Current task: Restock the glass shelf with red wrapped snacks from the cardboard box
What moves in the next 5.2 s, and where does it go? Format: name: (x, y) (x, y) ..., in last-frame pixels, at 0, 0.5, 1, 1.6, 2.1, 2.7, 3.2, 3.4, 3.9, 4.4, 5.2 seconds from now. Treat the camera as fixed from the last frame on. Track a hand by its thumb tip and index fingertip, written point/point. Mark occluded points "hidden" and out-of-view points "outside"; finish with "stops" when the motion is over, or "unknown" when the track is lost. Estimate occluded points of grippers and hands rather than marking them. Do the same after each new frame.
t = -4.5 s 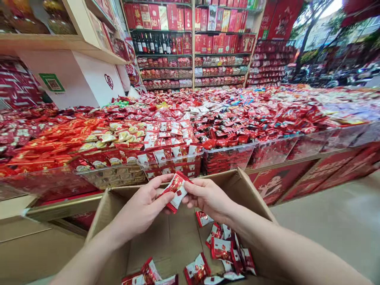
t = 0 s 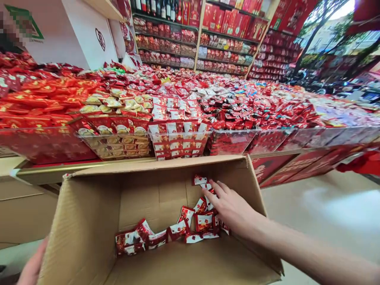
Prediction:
red and white snack packet: hidden (185, 209) (180, 181) (181, 138) (179, 140) (154, 95) (150, 99) (154, 100) (154, 100) (154, 100) hidden
red and white snack packet: hidden hidden hidden hidden hidden hidden hidden hidden hidden (183, 208) (176, 153)
right hand: (220, 210)/(204, 190) (194, 223)/(189, 216) (175, 183)/(172, 179) (192, 121)/(190, 133) (191, 131)/(186, 133) (159, 94)/(153, 92) (154, 105)/(149, 103) (155, 102)/(151, 102) (193, 188)/(189, 195) (186, 208)/(183, 206) (181, 150)/(181, 154)

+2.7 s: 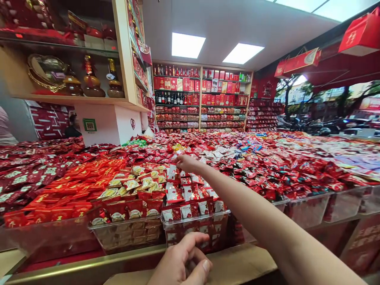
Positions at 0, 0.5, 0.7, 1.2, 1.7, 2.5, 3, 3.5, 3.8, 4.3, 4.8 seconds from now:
red and white snack packet: hidden hidden hidden hidden outside (202, 255) (213, 172) (205, 173) (203, 172) hidden hidden
right hand: (178, 166)/(173, 165) (174, 176)/(169, 174) (175, 174)/(171, 173) outside outside (209, 253)/(209, 254) (217, 167)/(215, 168) (206, 183)/(204, 182) (209, 175)/(206, 176) outside outside

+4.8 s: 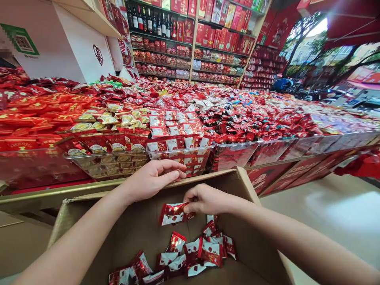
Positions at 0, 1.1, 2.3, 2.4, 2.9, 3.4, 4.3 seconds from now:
red and white snack packet: (175, 213) (182, 175) (200, 127) stops
left hand: (183, 172)/(188, 170) (182, 172)/(183, 165) (179, 168)/(180, 164) (179, 168)/(180, 165) (180, 169)/(180, 165) (182, 171)/(183, 166) (181, 165)/(184, 171)
right hand: (184, 210)/(185, 211) (190, 185)/(189, 180) (204, 131)/(202, 137) (204, 130)/(202, 137) (186, 216)/(187, 221) unknown

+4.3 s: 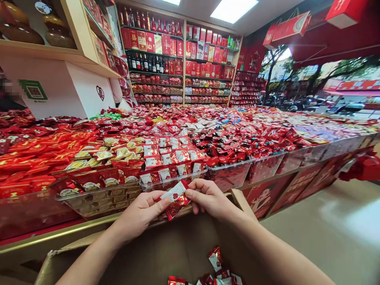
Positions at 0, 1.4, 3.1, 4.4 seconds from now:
red and white snack packet: (176, 199) (164, 142) hidden hidden
left hand: (175, 199)/(179, 203) (167, 194)/(173, 198) (176, 205)/(179, 203) (173, 203)/(174, 190)
right hand: (184, 191)/(189, 197) (166, 142)/(165, 145) unknown

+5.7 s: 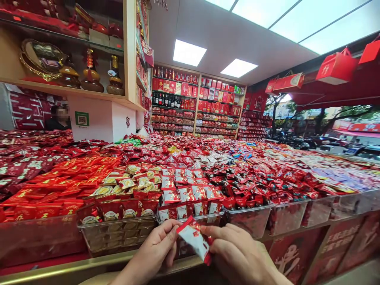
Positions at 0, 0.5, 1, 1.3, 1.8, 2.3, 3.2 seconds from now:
red and white snack packet: (194, 239) (193, 162) (178, 169) (178, 171) (180, 177) stops
left hand: (183, 225)/(186, 234) (188, 235)/(187, 240) (190, 239)/(187, 242) (190, 241)/(187, 243) (191, 242)/(188, 242) stops
right hand: (214, 247)/(208, 251) (195, 166)/(193, 166) (180, 173)/(179, 172) (178, 173)/(181, 172) (181, 182)/(182, 181) (184, 181)/(185, 181) (186, 181)/(184, 180)

